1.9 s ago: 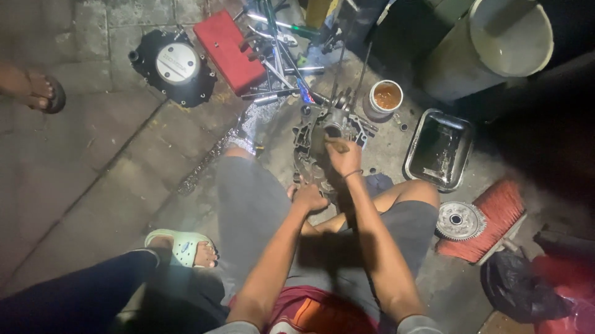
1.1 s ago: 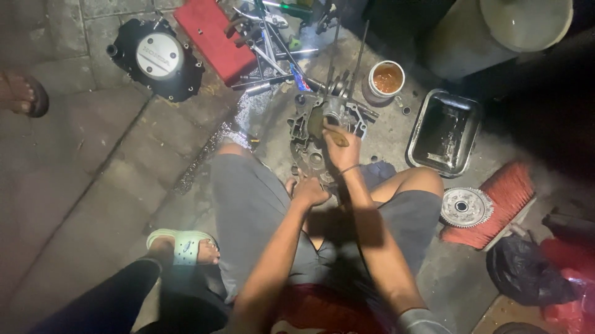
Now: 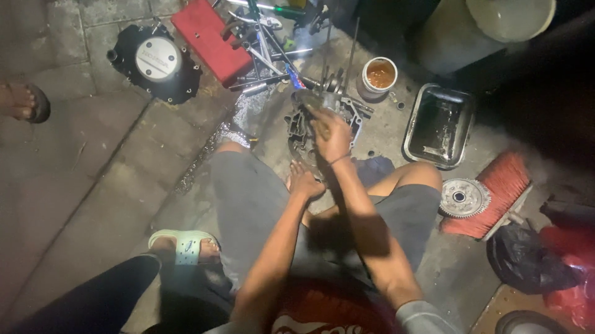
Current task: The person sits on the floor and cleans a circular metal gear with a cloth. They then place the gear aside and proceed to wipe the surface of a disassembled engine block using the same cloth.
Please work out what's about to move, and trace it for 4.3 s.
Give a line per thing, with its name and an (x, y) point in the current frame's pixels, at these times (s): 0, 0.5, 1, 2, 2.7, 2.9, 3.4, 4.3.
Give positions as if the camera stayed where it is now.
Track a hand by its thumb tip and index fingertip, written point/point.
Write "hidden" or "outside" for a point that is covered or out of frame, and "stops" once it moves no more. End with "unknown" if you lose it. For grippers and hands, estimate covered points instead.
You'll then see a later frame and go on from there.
wooden-handled cleaning brush: (314, 114) (310, 130) (296, 149) (339, 128) (332, 123) (322, 134) (336, 125) (323, 133)
left hand: (319, 185)/(303, 167) (326, 180)/(311, 169) (319, 190)/(313, 189) (320, 191)/(311, 178) (317, 187)/(315, 188) (318, 186)/(315, 186) (319, 185)/(315, 184) (315, 180)/(312, 180)
right hand: (313, 127)/(311, 115) (303, 148)/(304, 140) (297, 171)/(294, 165) (338, 133)/(339, 129) (329, 131)/(330, 127) (320, 138)/(322, 134) (334, 131)/(335, 126) (325, 141)/(323, 135)

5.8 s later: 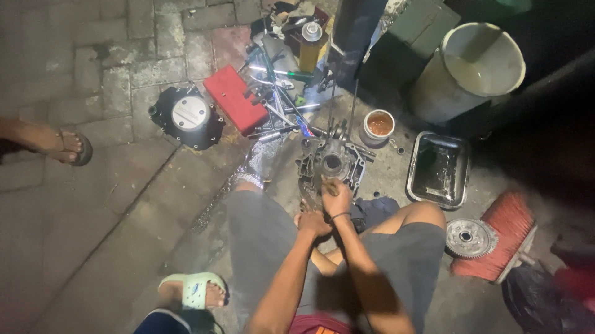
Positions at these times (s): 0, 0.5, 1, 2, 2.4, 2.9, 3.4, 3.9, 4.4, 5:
wooden-handled cleaning brush: (328, 185) (333, 160) (328, 183) (338, 171) (335, 177) (339, 176) (346, 174) (340, 158) (342, 162) (327, 187)
left hand: (327, 225)/(317, 222) (323, 225)/(321, 226) (322, 226)/(320, 227) (327, 231)/(325, 231) (327, 230)/(324, 229) (326, 231)/(324, 231) (327, 230)/(324, 232) (330, 232)/(324, 231) (329, 234)/(324, 234) (329, 233)/(322, 225)
right hand: (325, 188)/(325, 185) (331, 161)/(332, 157) (323, 185)/(325, 183) (338, 173)/(339, 168) (334, 180)/(333, 174) (330, 188)/(334, 176) (337, 191)/(339, 183) (338, 161)/(339, 157) (345, 164)/(344, 160) (323, 188)/(325, 187)

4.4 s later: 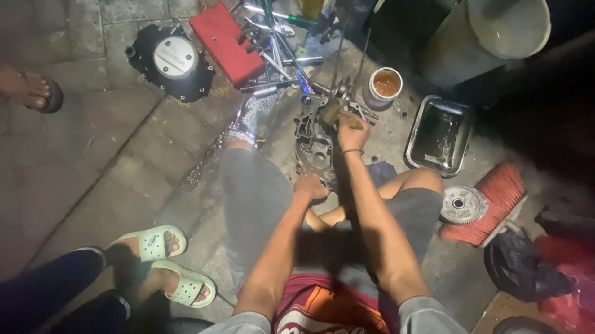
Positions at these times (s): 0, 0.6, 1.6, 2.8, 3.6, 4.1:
wooden-handled cleaning brush: (340, 115) (322, 142) (311, 128) (313, 171) (306, 176) (298, 178)
left hand: (320, 189)/(315, 189) (322, 189)/(314, 181) (317, 183)/(315, 186) (268, 140)/(278, 140) (269, 133)/(278, 138) (277, 136)/(280, 136)
right hand: (343, 117)/(342, 112) (318, 143)/(320, 141) (303, 143)/(302, 140) (306, 179)/(309, 181) (301, 186)/(303, 187) (296, 189)/(300, 189)

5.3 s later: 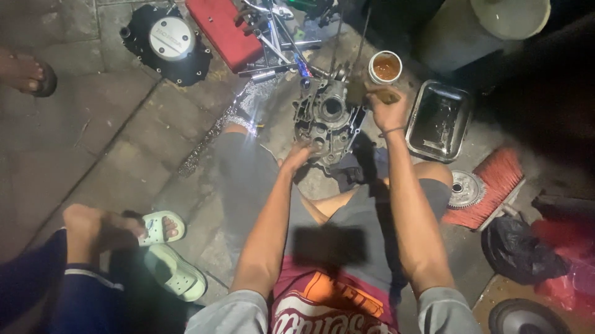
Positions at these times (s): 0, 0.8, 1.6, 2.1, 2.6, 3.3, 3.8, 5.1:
wooden-handled cleaning brush: (372, 93) (381, 106) (372, 109) (375, 110) (369, 126) (365, 134) (361, 146) (398, 134)
left hand: (318, 145)/(308, 139) (318, 147)/(313, 143) (315, 140)/(303, 138) (320, 146)/(304, 144) (318, 146)/(304, 144) (321, 146)/(309, 145) (320, 146)/(310, 146) (361, 182)/(353, 167)
right hand: (370, 95)/(377, 88) (375, 107)/(384, 102) (372, 110)/(370, 102) (374, 113)/(370, 107) (367, 125)/(369, 120) (365, 131)/(366, 129) (360, 151)/(359, 145) (394, 138)/(395, 135)

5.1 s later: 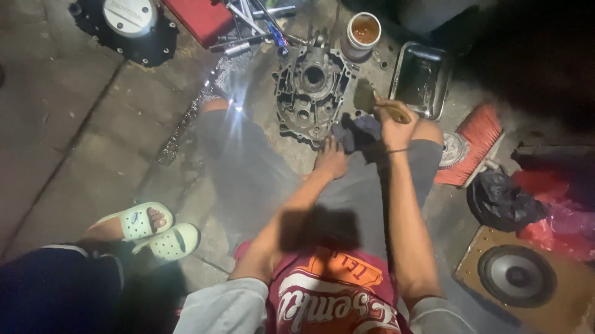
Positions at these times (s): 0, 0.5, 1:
wooden-handled cleaning brush: (379, 104) (332, 126) (304, 142)
left hand: (345, 157)/(336, 142) (326, 165)/(325, 168) (272, 114)/(273, 110)
right hand: (376, 108)/(376, 105) (333, 137)/(330, 134) (312, 146)/(308, 142)

